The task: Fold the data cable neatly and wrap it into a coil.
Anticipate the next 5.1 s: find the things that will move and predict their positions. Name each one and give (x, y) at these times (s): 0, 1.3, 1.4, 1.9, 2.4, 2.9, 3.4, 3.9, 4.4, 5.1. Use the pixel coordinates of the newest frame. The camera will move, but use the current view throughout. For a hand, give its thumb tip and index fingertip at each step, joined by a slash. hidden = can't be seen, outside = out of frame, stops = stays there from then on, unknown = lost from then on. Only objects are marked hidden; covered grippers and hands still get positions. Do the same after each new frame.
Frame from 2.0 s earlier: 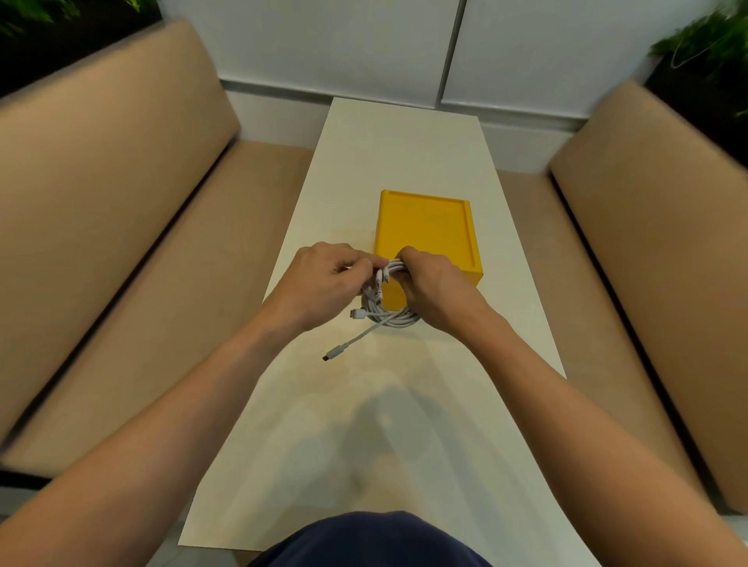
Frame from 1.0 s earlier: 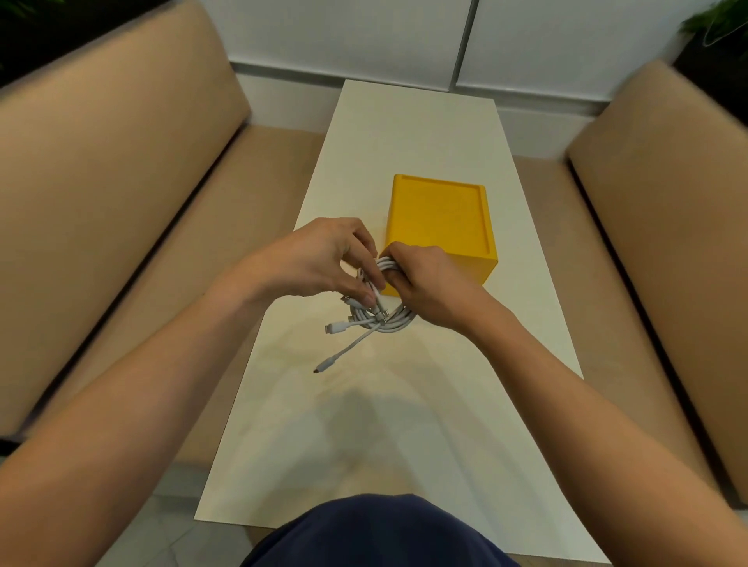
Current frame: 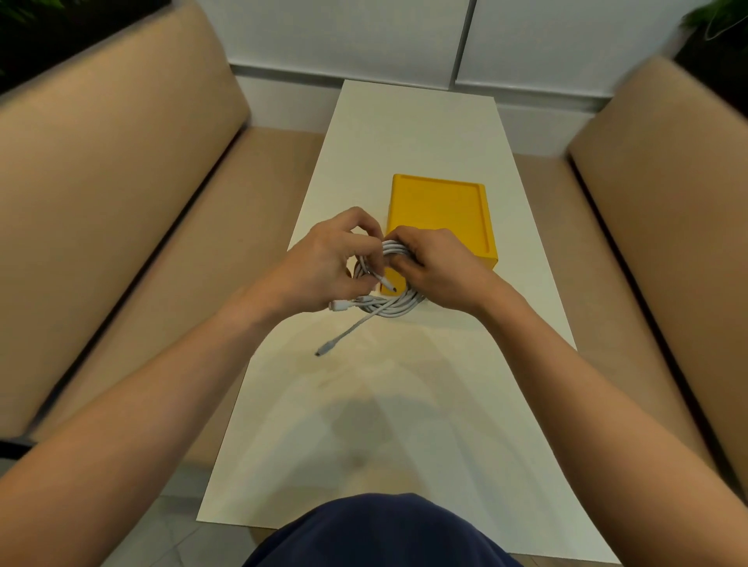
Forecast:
coiled white data cable: (386, 283) (383, 292) (387, 291) (392, 284) (391, 290) (379, 275) (383, 269) (373, 267) (386, 259) (381, 263)
left hand: (372, 281)/(375, 278) (387, 282)/(370, 250) (385, 285)/(370, 250) (390, 278)/(381, 245) (387, 279)/(394, 245) (382, 276)/(368, 248) (379, 260)/(372, 239) (376, 275)/(363, 236) (380, 259)/(365, 239) (363, 260)/(374, 260)
right hand: (387, 253)/(385, 256) (382, 264)/(377, 265) (385, 264)/(378, 266) (390, 259)/(381, 262) (390, 268)/(379, 257) (415, 242)/(400, 237) (416, 232)/(403, 226) (400, 231)/(389, 226) (413, 239)/(414, 217) (416, 238)/(408, 223)

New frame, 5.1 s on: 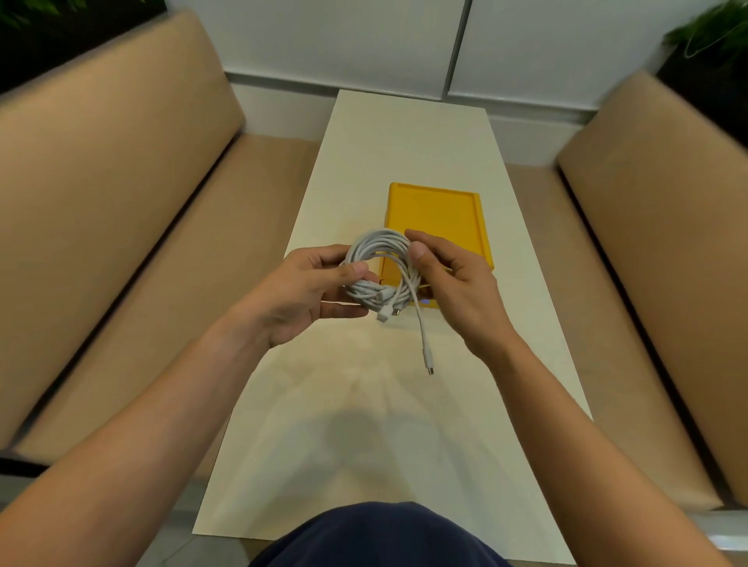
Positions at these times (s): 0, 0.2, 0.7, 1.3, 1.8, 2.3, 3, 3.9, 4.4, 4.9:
coiled white data cable: (382, 270) (374, 256) (397, 258) (402, 243) (393, 239) (392, 237) (398, 243) (388, 250) (382, 265) (390, 251)
left hand: (365, 268)/(376, 267) (354, 258)/(365, 257) (381, 262)/(391, 252) (376, 251)/(390, 247) (364, 248)/(377, 237) (367, 251)/(377, 233) (368, 256)/(380, 237) (362, 256)/(380, 246) (370, 268)/(377, 256) (376, 260)/(383, 248)
right hand: (417, 246)/(408, 231) (440, 279)/(418, 250) (405, 304)/(398, 291) (407, 267)/(403, 252) (398, 266)/(395, 251) (408, 261)/(403, 250) (408, 263)/(404, 255) (390, 263)/(386, 271) (407, 307)/(374, 279) (397, 280)/(396, 271)

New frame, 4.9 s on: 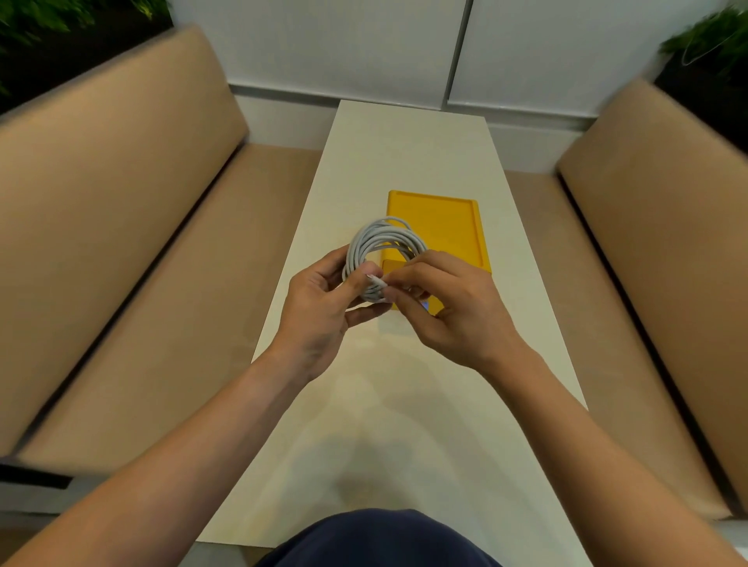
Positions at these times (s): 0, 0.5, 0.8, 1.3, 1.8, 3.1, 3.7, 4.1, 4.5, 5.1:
coiled white data cable: (385, 257) (392, 261) (396, 274) (386, 265) (386, 268) (398, 297) (400, 287) (402, 287) (387, 294) (385, 303)
left hand: (371, 266)/(378, 255) (361, 259)/(383, 250) (368, 268)/(385, 262) (373, 265)/(383, 264) (371, 266)/(383, 267) (384, 295)/(381, 265) (391, 285)/(397, 246) (384, 250)/(410, 264) (369, 266)/(392, 265) (363, 274)/(382, 275)
right hand: (392, 286)/(390, 277) (394, 278)/(394, 274) (391, 289)/(388, 280) (386, 279)/(382, 283) (384, 285)/(380, 276) (413, 292)/(436, 236) (408, 263)/(407, 266) (409, 262)/(404, 261) (418, 266)/(395, 280) (402, 284)/(390, 307)

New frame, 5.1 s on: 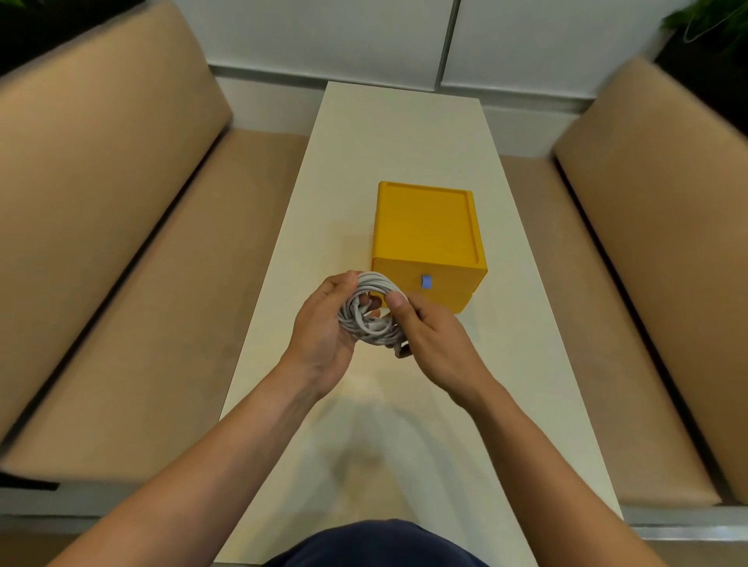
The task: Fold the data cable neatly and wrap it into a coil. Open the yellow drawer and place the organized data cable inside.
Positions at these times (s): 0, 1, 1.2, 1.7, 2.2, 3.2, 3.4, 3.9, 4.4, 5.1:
coiled white data cable: (374, 309) (391, 306) (390, 314) (402, 368) (416, 420) (413, 429) stops
yellow lower drawer with blue tab: hidden hidden hidden (419, 300) (419, 300) (419, 300) (419, 300) (422, 298) (426, 326) (429, 344)
left hand: (351, 278)/(371, 278) (361, 281)/(353, 265) (372, 306)/(375, 278) (383, 363)/(382, 345) (397, 412)/(394, 399) (388, 315)/(381, 291) (400, 274)/(399, 248) (399, 264)/(403, 252) (402, 260)/(406, 248) (402, 280)/(395, 242)
right hand: (392, 289)/(380, 312) (410, 286)/(408, 316) (409, 291)/(405, 320) (430, 352)/(413, 357) (442, 403)/(434, 398) (462, 325)/(463, 313) (439, 298)/(434, 305) (423, 302)/(412, 317) (426, 356)/(417, 374) (437, 382)/(430, 396)

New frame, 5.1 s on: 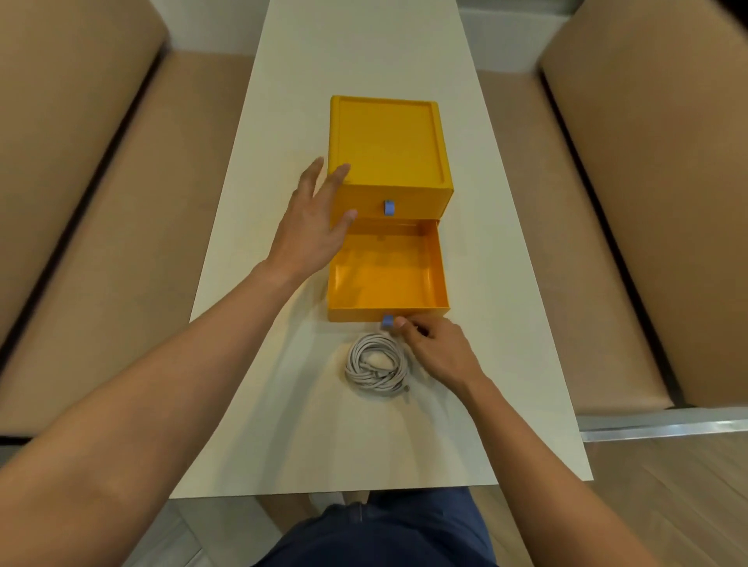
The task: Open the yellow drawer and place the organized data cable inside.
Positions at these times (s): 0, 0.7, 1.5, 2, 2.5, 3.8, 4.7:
coiled white data cable: (376, 364) (376, 364) (393, 302) (382, 256) (381, 265) (381, 254) hidden
yellow lower drawer with blue tab: (387, 277) (385, 272) (385, 272) (385, 272) (385, 272) (387, 267) (385, 227)
left hand: (355, 209)/(346, 167) (362, 354)/(362, 338) (366, 294)/(367, 267) (351, 175)/(349, 151) (349, 184)/(350, 178) stops
right hand: (398, 316)/(392, 330) (394, 351)/(392, 360) (417, 296)/(415, 300) (402, 245)/(402, 253) (397, 257)/(404, 273) (414, 294)/(431, 266) (410, 221)/(434, 210)

